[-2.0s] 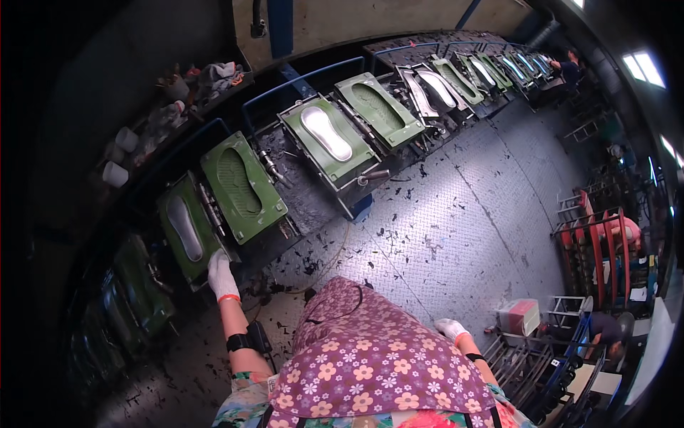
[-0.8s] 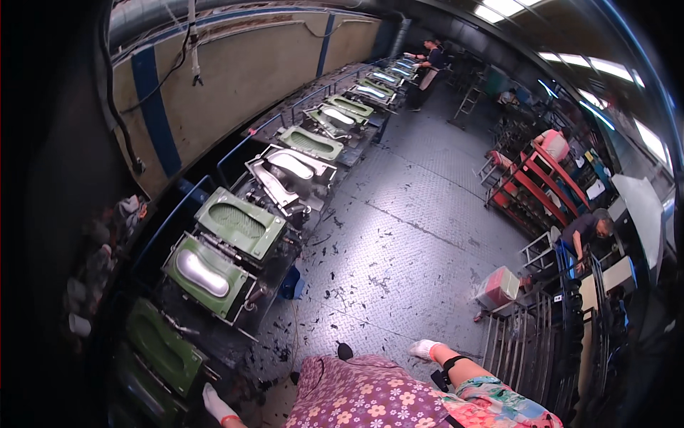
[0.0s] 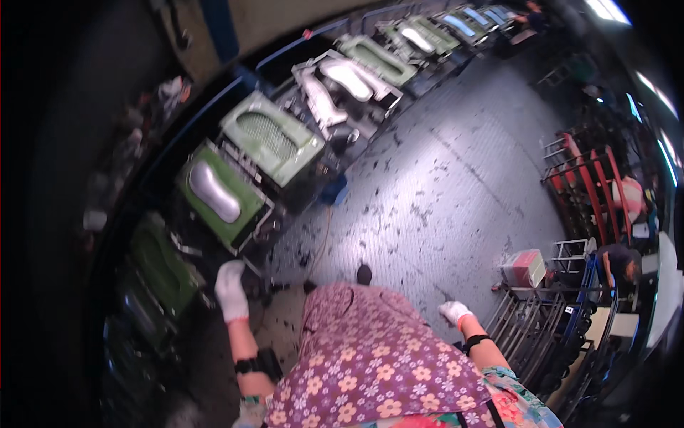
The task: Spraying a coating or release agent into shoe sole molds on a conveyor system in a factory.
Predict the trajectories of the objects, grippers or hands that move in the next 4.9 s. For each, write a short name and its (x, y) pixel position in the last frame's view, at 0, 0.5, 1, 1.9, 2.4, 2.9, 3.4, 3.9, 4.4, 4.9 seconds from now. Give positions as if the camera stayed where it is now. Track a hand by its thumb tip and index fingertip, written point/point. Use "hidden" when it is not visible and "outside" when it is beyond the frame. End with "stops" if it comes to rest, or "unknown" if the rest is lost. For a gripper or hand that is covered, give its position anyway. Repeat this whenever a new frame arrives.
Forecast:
blue spray gun: hidden hidden hidden (417, 170) (449, 37) (323, 78) outside (359, 38) (351, 13) (375, 9)
yellowish twin hose: (324, 241) (324, 241) (331, 200) (422, 193) (430, 145) (362, 153) (369, 71) (394, 88) (403, 69) (390, 65)
left hand: (236, 269)/(241, 265) (337, 230)/(336, 239) (334, 201)/(333, 201) (427, 201)/(421, 203) (338, 220)/(334, 222) (316, 253)/(318, 247) (345, 159)/(344, 167) (358, 156)/(357, 160) (385, 128)/(377, 128) (387, 145)/(381, 145)
right hand: (438, 310)/(442, 317) (434, 295)/(438, 307) (445, 269)/(444, 275) (418, 158)/(405, 155) (450, 25)/(429, 23) (330, 90)/(307, 69) (346, 4)/outside (367, 46)/(349, 35) (363, 20)/(352, 18) (373, 9)/(366, 4)

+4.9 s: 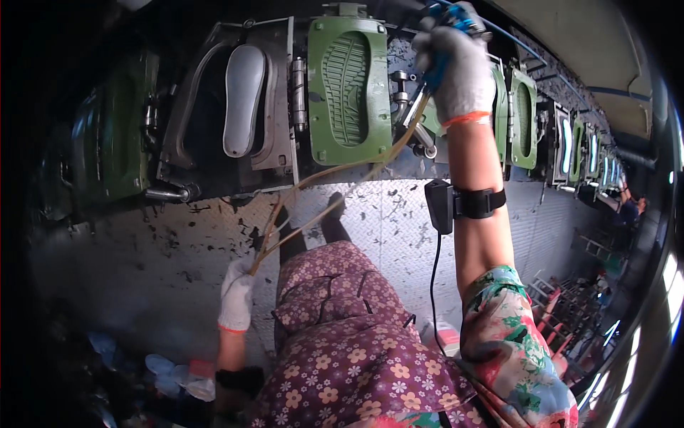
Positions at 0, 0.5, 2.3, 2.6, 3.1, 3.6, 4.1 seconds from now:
blue spray gun: (446, 37) (420, 228) (530, 114) (542, 127) (557, 146) (571, 173) (559, 215)
yellowish twin hose: (337, 187) (423, 299) (522, 211) (540, 177) (544, 227) (569, 210) (562, 245)
left hand: (247, 279)/(250, 267) (299, 98)/(300, 82) (458, 251)/(460, 243) (500, 227)/(494, 206) (487, 243)/(489, 234) (501, 159)/(507, 141) (484, 126)/(487, 111)
right hand: (434, 34)/(439, 13) (439, 249)/(396, 199) (532, 128)/(528, 101) (550, 66)/(546, 62) (558, 155)/(552, 131) (578, 181)/(561, 159) (568, 223)/(547, 205)

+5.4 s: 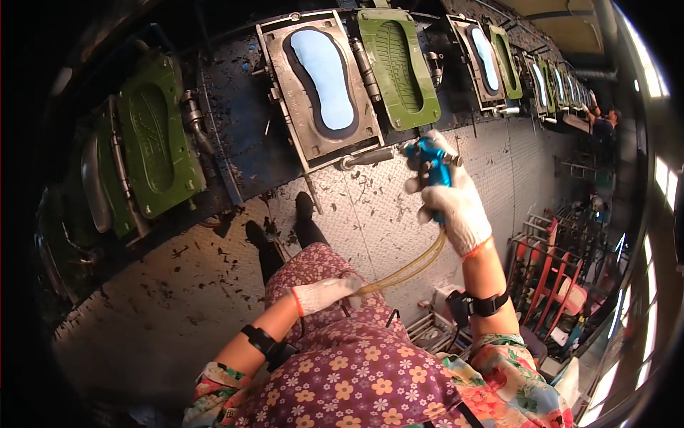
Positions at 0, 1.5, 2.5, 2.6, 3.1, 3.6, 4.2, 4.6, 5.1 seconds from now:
blue spray gun: (434, 169) (511, 89) (527, 164) (532, 156) (551, 92) (553, 74) (555, 56) (569, 104) (576, 146)
yellowish twin hose: (406, 272) (485, 153) (531, 208) (532, 198) (547, 157) (555, 105) (555, 119) (573, 131) (579, 166)
left hand: (360, 281)/(364, 296) (390, 184)/(388, 169) (360, 80)/(348, 77) (390, 116)/(382, 116) (513, 178)/(511, 197) (531, 158)/(531, 160) (527, 166)/(526, 166) (524, 97)/(519, 88) (499, 66)/(492, 61)
right hand: (422, 190)/(424, 135) (521, 99)/(500, 74) (540, 175)/(508, 155) (543, 165)/(516, 148) (553, 104)/(548, 81) (542, 35)/(537, 19) (555, 62)/(552, 49) (574, 110)/(561, 95) (584, 151)/(566, 140)

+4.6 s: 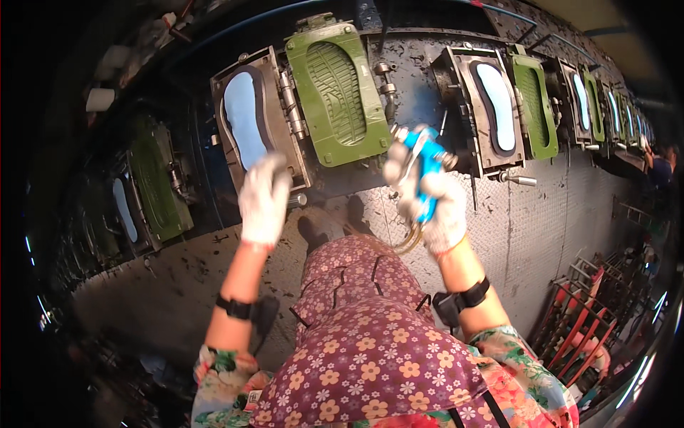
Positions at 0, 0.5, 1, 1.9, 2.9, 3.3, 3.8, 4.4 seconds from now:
blue spray gun: (423, 163) (442, 268) (461, 307) (577, 297) (614, 232) (618, 231) (613, 228) (580, 212)
yellowish twin hose: (395, 246) (408, 321) (407, 342) (531, 334) (575, 280) (587, 281) (586, 277) (576, 262)
left hand: (284, 178)/(279, 161) (290, 114)/(285, 109) (297, 137)/(294, 118) (473, 142)/(468, 135) (470, 132)/(468, 132) (470, 134)/(466, 135) (469, 120)/(446, 113) (433, 166)/(429, 165)
right hand: (433, 179)/(406, 138) (449, 289)/(425, 247) (458, 327)/(456, 280) (574, 310)/(586, 274) (615, 246)/(608, 207) (619, 243)/(612, 202) (614, 242)/(607, 203) (585, 229)/(565, 192)

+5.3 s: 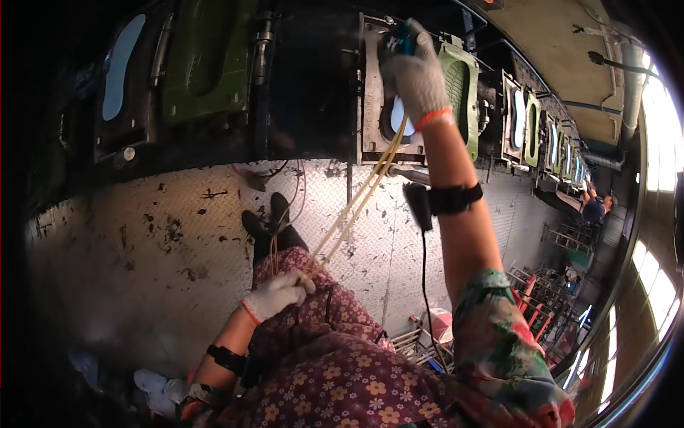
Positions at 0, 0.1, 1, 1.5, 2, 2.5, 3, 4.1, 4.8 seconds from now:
blue spray gun: (399, 45) (439, 8) hidden (547, 140) (530, 142) (520, 143) (565, 126) (544, 211) (571, 155)
yellowish twin hose: (358, 203) (352, 183) (102, 119) (420, 300) (453, 173) (487, 255) (530, 194) (539, 242) (552, 215)
left hand: (303, 293)/(312, 288) (298, 280)/(305, 276) (116, 281)/(131, 255) (243, 280)/(245, 283) (319, 285)/(316, 276) (366, 264)/(362, 252) (422, 249)/(420, 232) (385, 112)/(377, 103) (520, 242)/(517, 242)
right hand: (387, 66)/(407, 27) (422, 37)/(415, 27) unknown

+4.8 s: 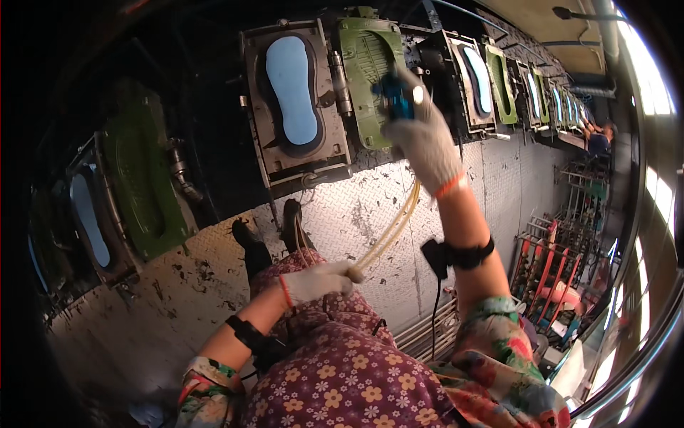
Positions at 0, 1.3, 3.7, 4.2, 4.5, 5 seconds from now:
blue spray gun: (395, 98) (487, 96) (546, 93) (561, 80) (554, 128) (557, 153)
yellowish twin hose: (390, 235) (458, 160) (552, 156) (551, 134) (563, 157) (567, 176)
left hand: (349, 287)/(358, 282) (351, 150)/(346, 136) (514, 184)/(513, 185) (520, 173)/(518, 165) (498, 88)/(490, 77) (515, 132)/(506, 130)
right hand: (394, 131)/(396, 73) (501, 108)/(473, 74) (550, 102)/(540, 88) (563, 80)/(558, 71) (563, 136)/(545, 122) (566, 158)/(546, 142)

